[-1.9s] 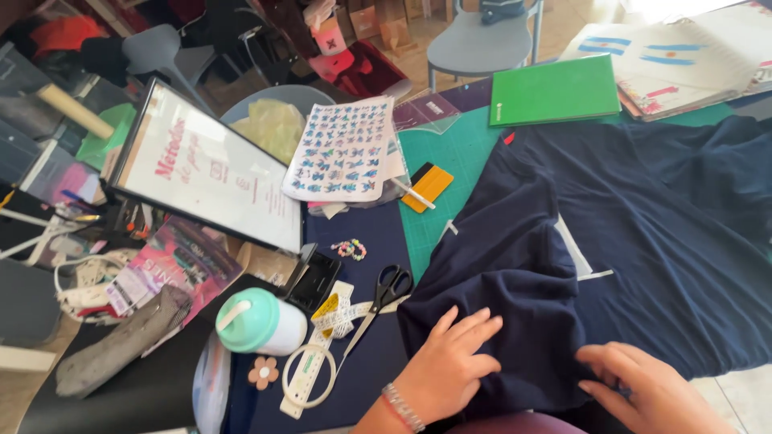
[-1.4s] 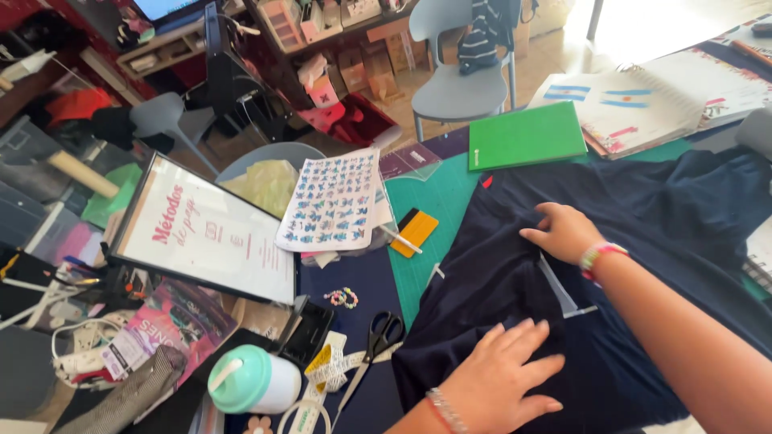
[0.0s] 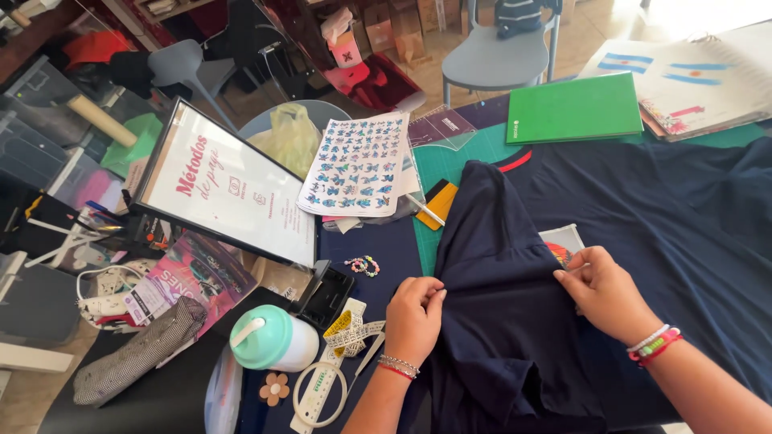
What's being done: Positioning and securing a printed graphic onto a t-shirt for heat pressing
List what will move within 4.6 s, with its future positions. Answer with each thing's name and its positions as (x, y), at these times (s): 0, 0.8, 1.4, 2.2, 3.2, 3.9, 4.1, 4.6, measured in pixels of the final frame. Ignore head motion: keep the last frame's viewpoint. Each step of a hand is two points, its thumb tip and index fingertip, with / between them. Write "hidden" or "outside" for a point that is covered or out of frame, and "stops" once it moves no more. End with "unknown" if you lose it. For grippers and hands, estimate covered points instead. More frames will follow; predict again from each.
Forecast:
navy blue t-shirt: (597, 277) (591, 276) (587, 272) (583, 266) (592, 287) (616, 320) (613, 325) (609, 332)
left hand: (439, 292)/(442, 290) (470, 269)/(450, 274) (443, 253)/(451, 239) (439, 246)/(438, 227) (455, 369)/(477, 367) (434, 326)/(480, 312) (421, 282)/(449, 276) (421, 266)/(422, 260)
right hand: (559, 274)/(574, 273) (531, 263)/(536, 262) (524, 240)/(516, 227) (523, 233)/(525, 231) (582, 367)/(561, 352) (606, 326)/(565, 314) (611, 298)/(572, 286) (589, 289)/(599, 273)

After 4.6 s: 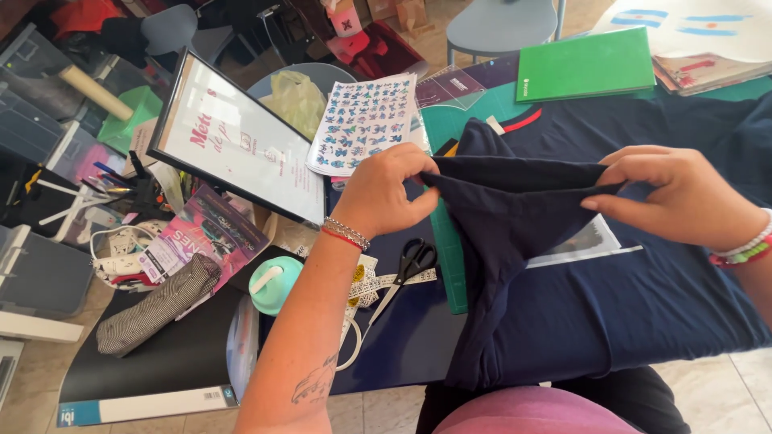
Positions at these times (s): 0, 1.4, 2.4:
navy blue t-shirt: (609, 241) (592, 215) (616, 218)
left hand: (432, 190)/(432, 183) (462, 344)/(469, 345) (484, 242)/(480, 239)
right hand: (591, 209)/(601, 194) (642, 336)/(613, 336) (506, 371)/(487, 303)

